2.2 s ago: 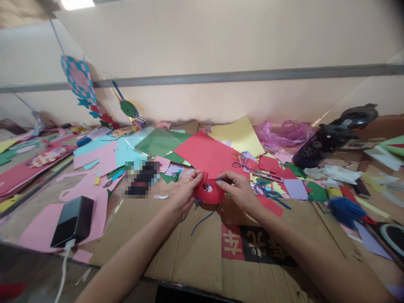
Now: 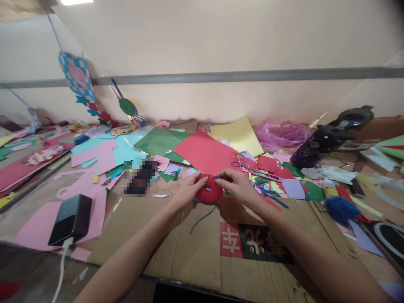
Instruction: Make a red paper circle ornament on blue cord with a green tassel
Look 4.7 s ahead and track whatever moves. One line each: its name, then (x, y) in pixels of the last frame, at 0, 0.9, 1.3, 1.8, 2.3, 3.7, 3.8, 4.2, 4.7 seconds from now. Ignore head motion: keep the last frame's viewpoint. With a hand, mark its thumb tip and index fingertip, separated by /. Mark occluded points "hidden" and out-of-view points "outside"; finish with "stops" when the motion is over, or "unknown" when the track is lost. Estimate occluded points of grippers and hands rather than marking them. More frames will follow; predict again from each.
red paper circle ornament with blue cord: (209, 190) (212, 193) (204, 186) (216, 204) (244, 244) (239, 240) (241, 235) (239, 235) (240, 262)
left hand: (211, 178)/(210, 181) (217, 187)/(213, 185) (211, 178)/(210, 174) (222, 192)/(218, 187) (253, 239)/(243, 218) (225, 228)/(224, 226) (231, 221)/(229, 223) (228, 223)/(231, 213) (236, 249)/(235, 222)
right hand: (216, 180)/(215, 181) (222, 174)/(223, 175) (237, 165)/(236, 161) (285, 167)/(282, 156) (246, 250)/(242, 225) (245, 241)/(243, 224) (246, 237)/(244, 221) (249, 238)/(247, 221) (247, 255)/(245, 230)

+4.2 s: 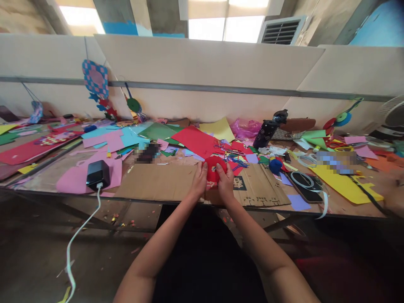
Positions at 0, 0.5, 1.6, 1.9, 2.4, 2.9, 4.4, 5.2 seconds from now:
red paper circle ornament with blue cord: (214, 169) (213, 172) (213, 178) (214, 178) (213, 177) (218, 159) (221, 153) (218, 170)
left hand: (208, 161)/(210, 162) (210, 160)/(211, 157) (211, 167)/(212, 166) (207, 165)/(211, 162) (214, 177)/(215, 173) (196, 154)/(198, 155) (216, 171)/(217, 166) (220, 172)/(219, 167)
right hand: (218, 164)/(219, 164) (215, 165)/(216, 162) (221, 167)/(215, 169) (223, 167)/(217, 170) (228, 164)/(226, 157) (223, 165)/(224, 161) (231, 152)/(229, 150) (227, 150)/(228, 148)

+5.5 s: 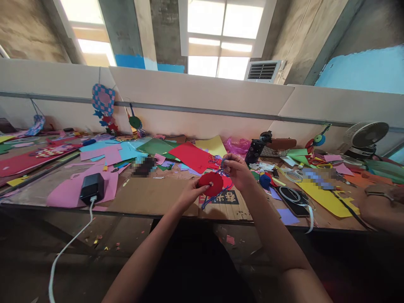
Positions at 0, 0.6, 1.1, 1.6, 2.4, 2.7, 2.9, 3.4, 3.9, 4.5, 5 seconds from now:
red paper circle ornament with blue cord: (211, 184) (217, 173) (210, 175) (211, 178) (212, 164) (210, 153) (215, 152) (183, 180) (182, 189) (185, 187) (197, 179)
left hand: (212, 186)/(211, 182) (211, 179)/(210, 170) (214, 172)/(211, 173) (212, 178)/(213, 173) (216, 180)/(215, 177) (213, 183)/(216, 188) (213, 194)/(219, 201) (216, 206)/(223, 207) (209, 237)/(212, 229) (184, 184)/(180, 182) (192, 170)/(190, 171)
right hand: (223, 162)/(225, 161) (213, 141)/(218, 142) (208, 140)/(213, 142) (212, 143)/(215, 145) (208, 126)/(213, 129) (215, 106)/(218, 110) (216, 101)/(219, 107) (176, 150)/(181, 151) (196, 179)/(194, 177) (188, 196)/(185, 179) (202, 172)/(198, 168)

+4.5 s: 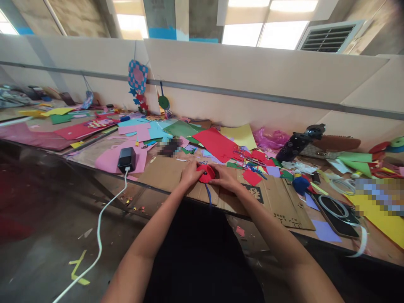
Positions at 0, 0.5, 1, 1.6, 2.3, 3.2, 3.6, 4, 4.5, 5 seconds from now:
red paper circle ornament with blue cord: (206, 173) (220, 168) (220, 172) stops
left hand: (205, 170)/(202, 167) (216, 158)/(214, 158) (218, 162)/(216, 163) (218, 162)/(217, 165) (218, 161)/(216, 165) (218, 163)/(215, 165) (220, 164)/(217, 166) (220, 165)/(217, 167) (220, 163)/(217, 166) (222, 164)/(218, 170)
right hand: (208, 182)/(207, 165) (227, 161)/(223, 156) (226, 164)/(222, 162) (224, 164)/(221, 162) (226, 161)/(223, 167) (224, 165)/(222, 169) (224, 165)/(224, 168) (225, 165)/(224, 168) (227, 162)/(226, 170) (226, 164)/(226, 171)

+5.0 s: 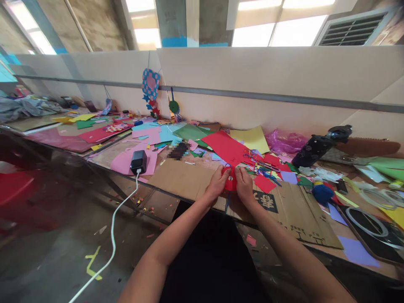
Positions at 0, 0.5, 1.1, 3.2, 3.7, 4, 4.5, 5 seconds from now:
red paper circle ornament with blue cord: (230, 178) (230, 179) (230, 175) (239, 160) (238, 162) (236, 150) (240, 152) (238, 149)
left hand: (231, 167)/(227, 174) (231, 166)/(227, 173) (231, 166)/(231, 170) (239, 161)/(240, 162) (238, 155)/(237, 161) (234, 144)/(236, 149) (241, 143)/(241, 149) (237, 141)/(238, 147)

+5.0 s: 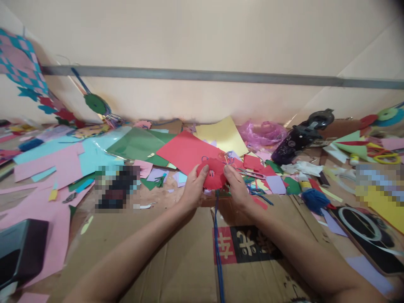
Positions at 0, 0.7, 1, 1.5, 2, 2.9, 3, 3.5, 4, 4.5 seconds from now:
red paper circle ornament with blue cord: (212, 173) (207, 176) (210, 172) (213, 169) (208, 170) (211, 181) (212, 183) (213, 182) (217, 186) (220, 178)
left hand: (209, 164)/(211, 167) (204, 166)/(206, 169) (199, 161)/(207, 169) (207, 165)/(209, 172) (207, 164)/(203, 164) (212, 169)/(208, 175) (213, 170)/(208, 177) (209, 167)/(208, 173) (216, 174)/(213, 181) (214, 168)/(213, 170)
right hand: (221, 168)/(219, 177) (209, 183)/(211, 196) (212, 180)/(213, 190) (214, 175)/(215, 186) (219, 170)/(220, 182) (218, 175)/(222, 183) (218, 175)/(222, 184) (220, 173)/(222, 182) (222, 173)/(222, 183) (227, 168)/(224, 174)

